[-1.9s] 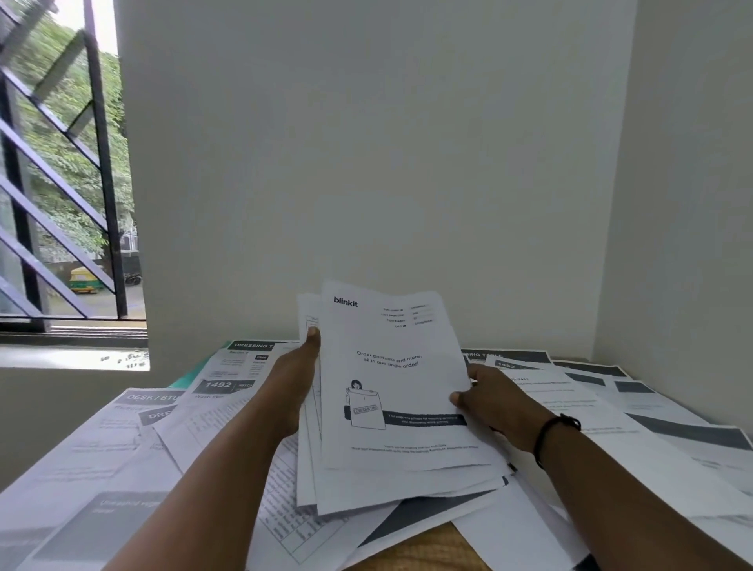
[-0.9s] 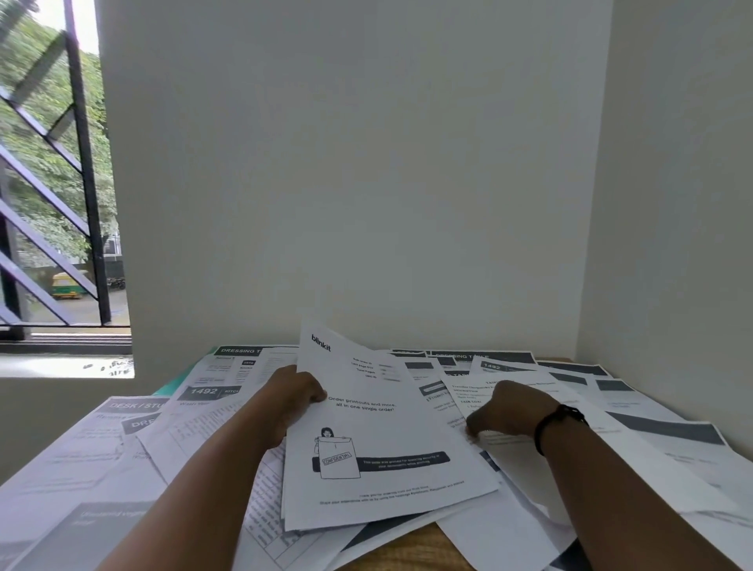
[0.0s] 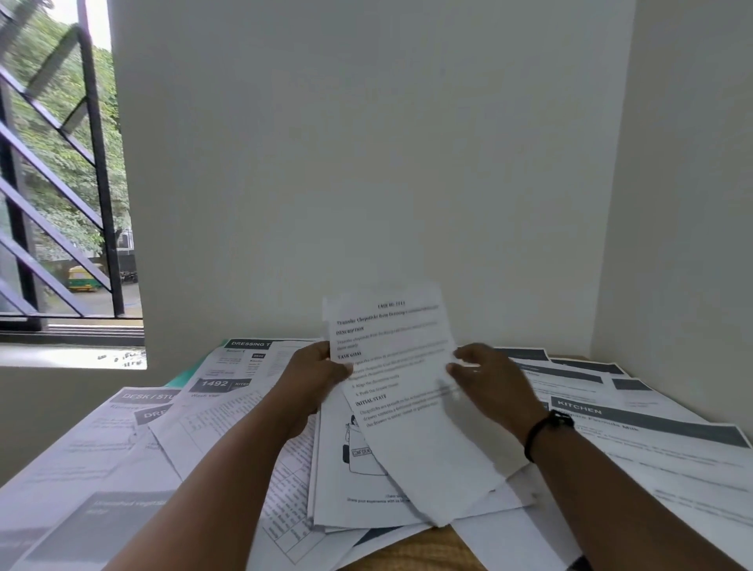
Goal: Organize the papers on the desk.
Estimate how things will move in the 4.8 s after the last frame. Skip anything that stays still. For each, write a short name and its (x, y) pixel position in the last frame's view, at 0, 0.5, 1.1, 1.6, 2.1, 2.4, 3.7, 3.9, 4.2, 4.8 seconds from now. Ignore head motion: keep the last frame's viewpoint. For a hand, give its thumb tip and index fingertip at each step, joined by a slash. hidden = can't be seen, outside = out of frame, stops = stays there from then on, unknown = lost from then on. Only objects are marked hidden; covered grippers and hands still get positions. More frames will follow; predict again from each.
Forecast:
stack of white printed papers: (365, 471) (391, 423) (404, 400) (429, 278) (406, 315) (431, 319) (421, 364) (420, 366) (428, 370) (446, 379)
white task instruction sheet: (412, 394) (398, 387) (405, 388) (430, 285) (405, 316) (431, 319) (421, 365) (420, 367) hidden hidden
sheet with a printed table: (280, 477) (280, 477) (280, 477) (280, 477) (280, 477) (280, 477) (281, 453) (236, 407) (333, 297) (377, 415)
left hand: (349, 372)/(357, 353) (339, 359)/(321, 330) (354, 362)/(354, 346) (358, 303)/(352, 286) (373, 340)/(371, 333) (382, 345)/(368, 365) (162, 378)/(166, 383) (130, 281)/(133, 278) (160, 121)/(164, 115) (272, 344)/(271, 348)
right hand: (446, 364)/(449, 357) (467, 396)/(446, 378) (453, 378)/(436, 350) (486, 287)/(496, 282) (441, 341)/(442, 334) (462, 343)/(464, 342) (453, 370)/(453, 370) (452, 373)/(450, 367) (447, 380)/(447, 389) (441, 388)/(432, 398)

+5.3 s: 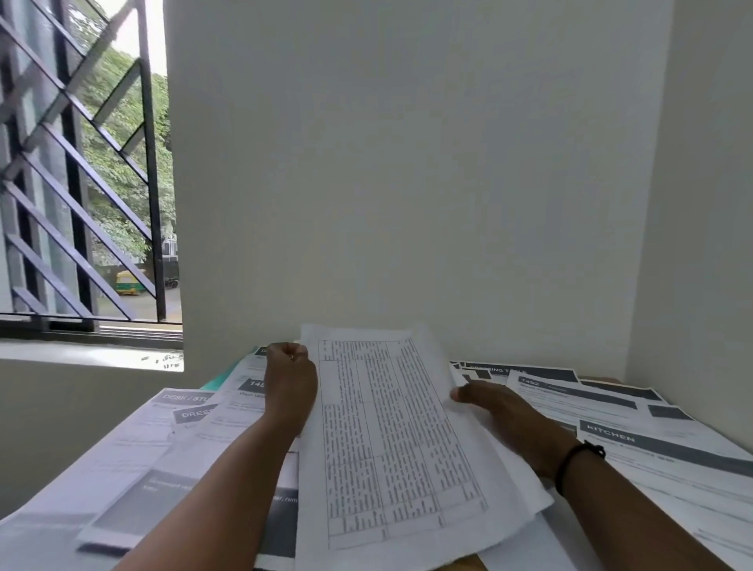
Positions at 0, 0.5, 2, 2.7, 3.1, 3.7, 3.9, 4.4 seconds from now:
stack of white printed papers: (465, 436) (419, 386) (203, 306) (230, 306) (245, 309) (345, 354) (391, 371) (405, 359)
sheet with a printed table: (394, 441) (418, 374) (203, 306) (229, 306) (245, 310) (338, 348) (326, 385) hidden
sheet with a QR code: hidden hidden (339, 404) (386, 435) (422, 427) (426, 344) (406, 365) (406, 359)
left hand: (300, 345)/(299, 345) (367, 363)/(371, 356) (221, 332)/(217, 348) (241, 325)/(228, 335) (248, 328)/(235, 330) (331, 365)/(332, 368) (339, 347)/(352, 363) (362, 357)/(365, 340)
right hand: (451, 395)/(439, 404) (472, 373)/(458, 354) (372, 469)/(382, 432) (407, 458)/(456, 424) (485, 409)/(496, 422) (494, 378)/(492, 387) (470, 393)/(469, 402) (456, 387)/(455, 366)

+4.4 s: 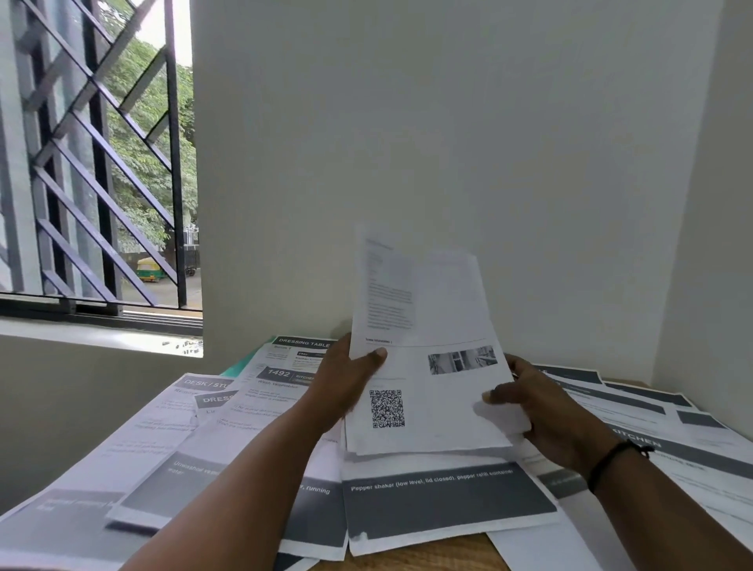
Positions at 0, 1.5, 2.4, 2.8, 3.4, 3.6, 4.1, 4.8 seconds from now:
stack of white printed papers: (426, 353) (306, 304) (485, 297) (513, 353) (357, 286) (208, 324) (18, 381) (16, 442)
sheet with a QR code: (426, 353) hidden (479, 298) (509, 353) (360, 287) (217, 324) (29, 380) (28, 439)
left hand: (382, 350)/(386, 333) (369, 364)/(361, 354) (439, 318)/(439, 309) (480, 395)/(481, 390) (275, 339)/(279, 307) (121, 383)/(134, 349) outside outside
right hand: (479, 384)/(478, 362) (409, 412)/(393, 360) (517, 327)/(522, 331) (550, 404)/(546, 409) (393, 361)/(389, 352) (260, 382)/(288, 387) (165, 534)/(218, 462) (120, 437)/(225, 389)

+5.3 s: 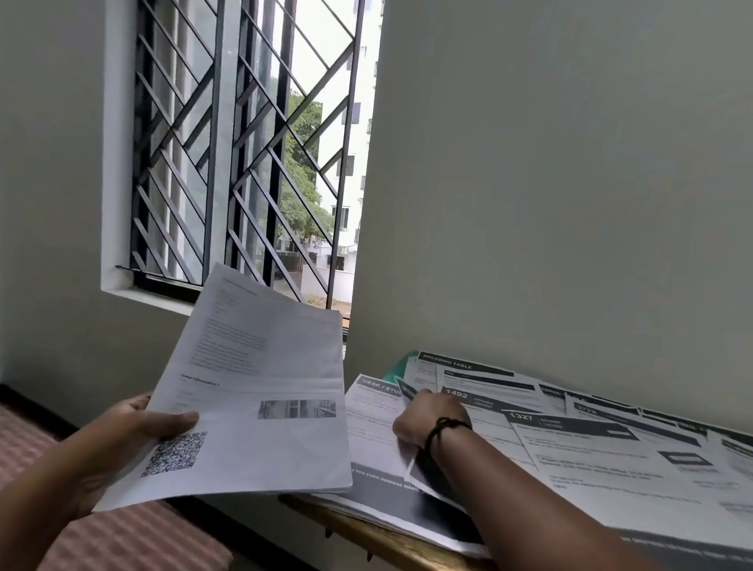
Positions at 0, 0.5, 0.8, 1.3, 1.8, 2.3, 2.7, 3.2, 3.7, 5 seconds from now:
stack of white printed papers: (247, 394) (313, 413) (405, 379) (435, 395) (429, 407) stops
sheet with a QR code: (247, 394) (312, 412) (399, 379) (427, 396) hidden hidden hidden hidden hidden hidden
sheet headed 1327: (612, 483) (612, 483) (612, 483) (612, 483) (612, 483) (679, 512) (691, 503) (551, 364) (523, 356) (552, 522)
sheet headed 3793: (712, 500) (712, 500) (712, 500) (712, 500) (712, 500) (712, 500) (712, 500) (712, 500) outside (646, 472)
sheet headed 1492 with wide dark footer: (488, 441) (530, 476) (615, 482) (552, 447) (579, 473) stops
DRESSING TABLE sheet about lipstick: (412, 400) (504, 456) (576, 453) (501, 413) (462, 437) stops
sheet headed DRESSING TABLE: (447, 371) (485, 376) (550, 376) (499, 368) (457, 381) stops
left hand: (193, 433)/(208, 412) (266, 434)/(275, 405) (352, 383)/(358, 374) (401, 399)/(402, 391) (431, 360)/(430, 354) (599, 428)/(597, 438) (603, 420)/(578, 412) (524, 368)/(512, 364) (502, 359)/(481, 354) (597, 410)/(594, 409)
right hand: (410, 421)/(423, 404) (493, 386)/(493, 390) (591, 389)/(597, 394) (496, 398)/(491, 390) (527, 397)/(533, 408) (678, 489)/(718, 468) (720, 467)/(738, 480) (741, 456)/outside outside (713, 440)/(701, 447)

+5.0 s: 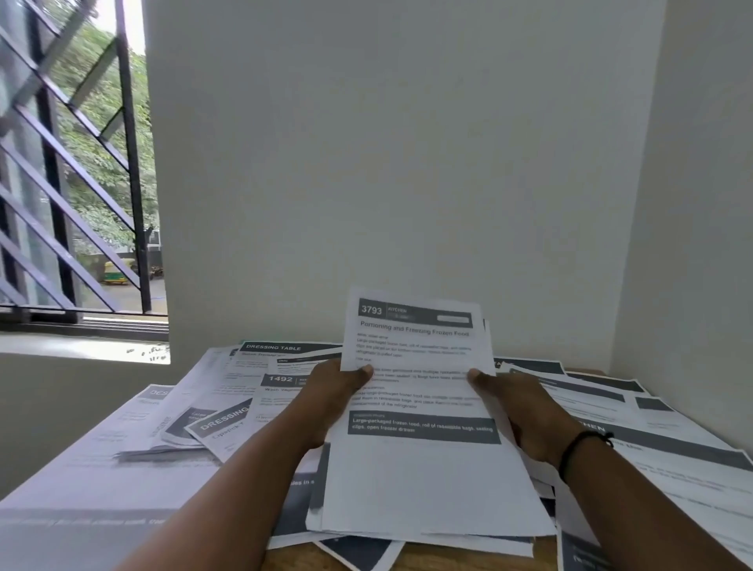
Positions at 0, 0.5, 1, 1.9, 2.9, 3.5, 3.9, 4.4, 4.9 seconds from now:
sheet headed 3793: (424, 418) (453, 413) (457, 422) hidden hidden hidden hidden hidden hidden
sheet headed 1492 with wide dark footer: (294, 447) (333, 444) (279, 349) (405, 421) (437, 452) (439, 439) (442, 434) hidden hidden
sheet with two thin dark bands: (320, 359) (320, 359) (320, 359) (320, 359) (334, 401) (298, 292) (307, 291) (427, 409) (438, 436)
left hand: (372, 372)/(374, 371) (302, 399)/(260, 384) (210, 322)/(202, 325) (347, 361)/(343, 364) (303, 407)/(272, 386) (240, 316)/(230, 312) (289, 325)/(288, 310) (358, 367)/(354, 369) (356, 387)/(325, 365)
right hand: (467, 376)/(465, 384) (501, 390)/(497, 386) (499, 393)/(494, 392) (462, 392)/(457, 394) (476, 406)/(478, 408) (477, 396)/(477, 405) (476, 387)/(477, 398) (487, 352)/(468, 377) (473, 412)/(463, 398)

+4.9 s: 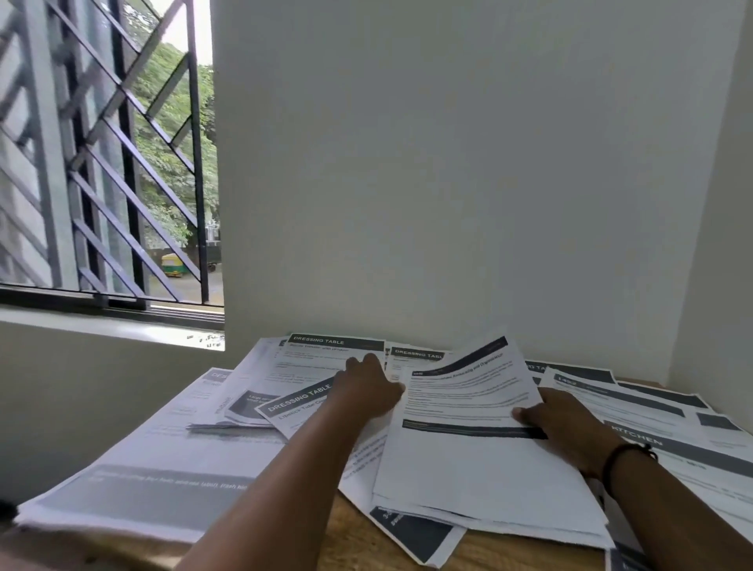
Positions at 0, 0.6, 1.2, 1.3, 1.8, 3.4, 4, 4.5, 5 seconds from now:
sheet with two thin dark bands: (476, 436) (473, 436) (467, 416) (447, 412) (450, 400) hidden hidden hidden hidden
sheet headed KITCHEN: (694, 489) (694, 489) (694, 489) (694, 489) (694, 489) (480, 417) (409, 338) (408, 348) (409, 400)
sheet headed 1492 with narrow dark band: (624, 403) (624, 403) (624, 403) (624, 403) (624, 403) (597, 436) (608, 439) (682, 322) (490, 416)
left hand: (397, 382)/(367, 359) (315, 409)/(280, 397) (422, 382)/(427, 376) (406, 389)/(416, 376) (410, 371)/(405, 355) (414, 384)/(420, 379) (351, 352)/(342, 344) (352, 360)/(346, 352) (399, 371)/(405, 368)
right hand: (515, 414)/(504, 400) (511, 416)/(501, 402) (509, 388)/(499, 384) (506, 374)/(502, 392) (734, 459)/outside (582, 415)/(629, 412) (669, 441)/(691, 442) (672, 353)/(679, 362) (546, 404)/(541, 404)

